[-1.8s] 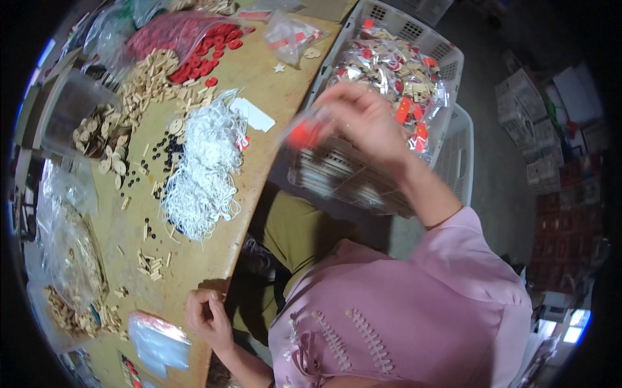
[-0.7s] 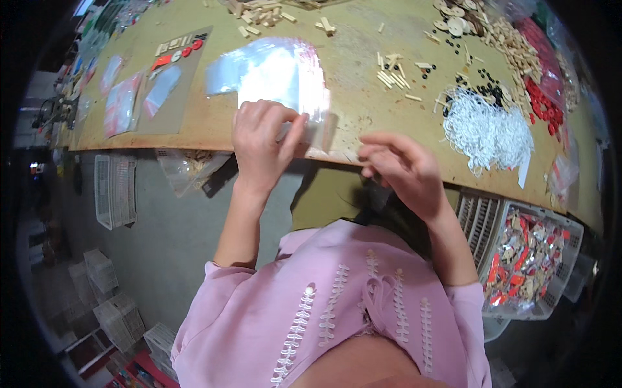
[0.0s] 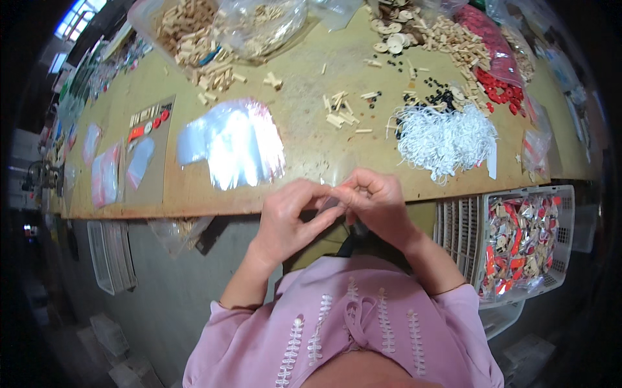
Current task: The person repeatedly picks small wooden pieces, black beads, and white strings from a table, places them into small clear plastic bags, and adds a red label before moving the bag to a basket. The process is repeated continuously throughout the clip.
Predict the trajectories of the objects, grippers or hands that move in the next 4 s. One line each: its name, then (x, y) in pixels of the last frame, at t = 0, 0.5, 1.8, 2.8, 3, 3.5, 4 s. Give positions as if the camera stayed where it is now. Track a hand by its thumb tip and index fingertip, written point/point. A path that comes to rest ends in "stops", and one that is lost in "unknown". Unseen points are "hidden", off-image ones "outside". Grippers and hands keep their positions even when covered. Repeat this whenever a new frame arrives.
small clear zip bag: (336, 186) (341, 182) (351, 190) (366, 186) (367, 184) (364, 166) (377, 183)
small flat wooden blocks: hidden hidden (282, 82) (352, 189) (351, 189) hidden hidden
short wooden sticks: hidden hidden hidden (331, 122) (330, 125) (364, 137) (378, 172)
left hand: (335, 206)/(327, 192) (329, 199)/(332, 195) (294, 92)/(294, 86) (328, 124)/(326, 115) (325, 132)/(320, 122) (358, 145)/(351, 139) (370, 173)/(366, 167)
right hand: (333, 191)/(336, 199) (345, 192)/(347, 202) (374, 199)/(371, 194) (392, 203)/(387, 198) (392, 201)/(388, 195) (386, 181)/(381, 178) (385, 196)/(376, 182)

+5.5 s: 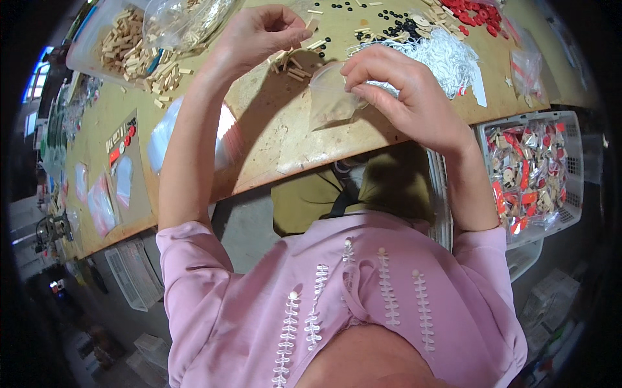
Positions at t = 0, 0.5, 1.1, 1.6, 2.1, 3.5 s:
small clear zip bag: (333, 97) (317, 106) (323, 132) (343, 139) (363, 138) (346, 147)
thin wooden sticks: (310, 24) (330, 53) hidden hidden hidden hidden
handful of black beads: hidden hidden hidden hidden (397, 30) (353, 54)
left hand: (301, 31)/(296, 33) (310, 62)/(313, 58) (248, 35)/(254, 35) (332, 30)/(332, 27) (405, 44)/(403, 27) (334, 36)/(364, 39)
right hand: (359, 90)/(360, 85) (339, 90)/(337, 82) (361, 103)/(357, 100) (363, 136)/(361, 132) (376, 141)/(374, 132) (373, 142)/(370, 134)

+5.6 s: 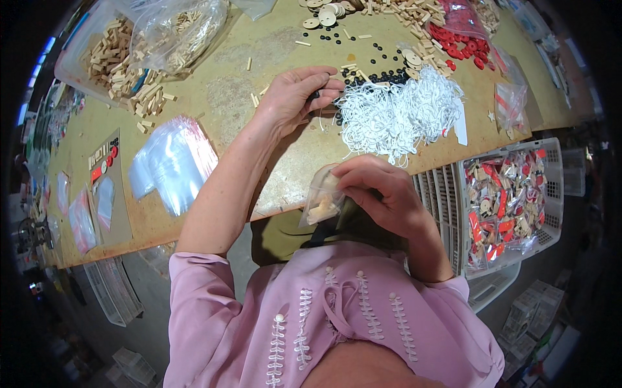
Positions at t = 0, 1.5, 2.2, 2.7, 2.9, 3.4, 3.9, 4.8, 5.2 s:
small clear zip bag: (323, 198) (314, 148) (341, 168) (369, 172) (369, 172) (366, 163) (353, 173) (363, 175) (397, 154)
handful of black beads: (316, 94) (316, 149) (338, 172) (371, 181) (372, 180) (366, 173) (354, 182) (364, 182) hidden
round wooden disc: hidden hidden hidden (321, 13) (323, 13) (318, 23) (312, 36) (336, 40) (420, 122)
left hand: (324, 73)/(334, 70) (283, 29)/(349, 53) (306, 34)/(307, 28) (322, 23)/(319, 16) (327, 29)/(321, 21) (319, 28)/(316, 24) (316, 48)/(312, 38) (342, 43)/(331, 36) (420, 114)/(411, 114)
right hand: (347, 192)/(345, 184) (333, 126)/(331, 122) (365, 151)/(361, 148) (384, 175)/(383, 170) (387, 169)/(385, 165) (391, 163)/(385, 162) (379, 171)/(374, 167) (387, 175)/(384, 172) (418, 173)/(416, 167)

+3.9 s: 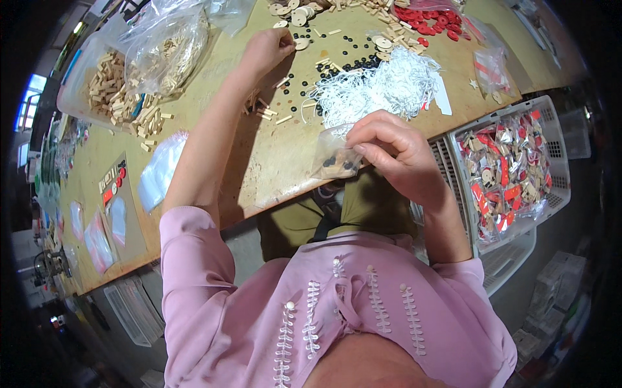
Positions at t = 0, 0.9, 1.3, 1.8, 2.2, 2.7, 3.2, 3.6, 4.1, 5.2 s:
small clear zip bag: (335, 155) (342, 154) (370, 128) (427, 137) (438, 141) (428, 139) (412, 147) (388, 112) (373, 134) (410, 130)
round wooden disc: (289, 41) (310, 41) (387, 95) (432, 136) (443, 140) hidden hidden hidden hidden hidden
bunch of thick wooden dowels: hidden hidden hidden hidden hidden hidden (338, 5) (389, 63) (381, 109) hidden
left hand: (294, 51)/(289, 43) (315, 42)/(306, 38) (384, 87)/(378, 90) (446, 102)/(439, 93) (397, 36)/(382, 26) (381, 34)/(374, 24) (366, 15)/(359, 11) (385, 79)/(395, 51) (371, 114)/(393, 95) (374, 34)/(374, 31)
right hand: (360, 150)/(354, 147) (365, 150)/(362, 148) (395, 143)/(392, 137) (438, 156)/(441, 149) (451, 158)/(450, 153) (433, 158)/(432, 152) (423, 162)/(421, 157) (412, 130)/(409, 127) (388, 139)/(383, 132) (419, 147)/(421, 140)

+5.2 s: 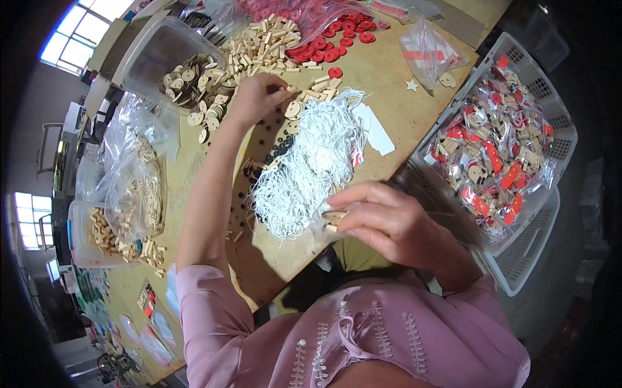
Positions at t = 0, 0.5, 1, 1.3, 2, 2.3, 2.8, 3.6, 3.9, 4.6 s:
small clear zip bag: (330, 221) (278, 243) (280, 283) (265, 249) (262, 249) (260, 245) (260, 254) (242, 251) (246, 244) (245, 232)
small wooden block: (291, 89) (282, 219) hidden hidden hidden hidden hidden hidden hidden hidden
red plastic wheels: hidden hidden (280, 138) (332, 76) (370, 33) (375, 31) (378, 44) hidden hidden (251, 190)
left hand: (284, 94)/(284, 88) (266, 223)/(267, 200) (261, 274)/(255, 268) (248, 258)/(242, 258) (249, 274)/(241, 270) (249, 269)/(241, 266) (244, 262)/(240, 262) (239, 249)/(233, 247) (240, 246)/(234, 245) (252, 248)/(245, 246)
right hand: (349, 231)/(344, 228) (309, 238)/(300, 236) (295, 264)/(284, 262) (337, 79)/(336, 76) (361, 30)/(368, 29) (367, 38)/(370, 34) (375, 49)/(379, 43) (386, 50)/(385, 48) (391, 52)/(392, 51) (260, 181)/(252, 166)

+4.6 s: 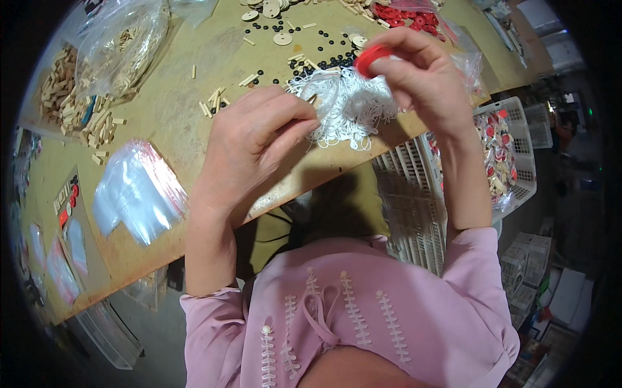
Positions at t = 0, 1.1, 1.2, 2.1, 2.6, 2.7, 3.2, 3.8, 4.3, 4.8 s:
small clear zip bag: (317, 102) (292, 104) (292, 105) (295, 111) (300, 124) (302, 122) (310, 132) (314, 138) (312, 152) (345, 207)
red plastic wheels: (371, 61) (315, 102) (315, 102) (319, 110) (316, 116) (309, 117) (315, 141) (317, 150) (318, 158) (351, 211)
red flag label with white back: hidden (417, 96) (418, 100) (417, 107) (421, 109) (442, 90) (340, 85) (325, 132) (321, 140) (355, 201)
left hand: (311, 124)/(304, 119) (268, 99)/(263, 102) (271, 100)/(265, 103) (280, 106)/(271, 107) (291, 113)/(291, 107) (297, 113)/(299, 106) (310, 133)/(309, 125) (303, 126)/(305, 116) (312, 137)/(308, 129) (261, 162)/(262, 156)
right hand: (376, 61)/(367, 47) (419, 117)/(420, 100) (419, 121)/(419, 103) (420, 131)/(423, 119) (430, 113)/(430, 107) (453, 95)/(452, 86) (395, 54)/(371, 43) (337, 100)/(325, 105) (345, 143)/(342, 134) (369, 213)/(364, 208)

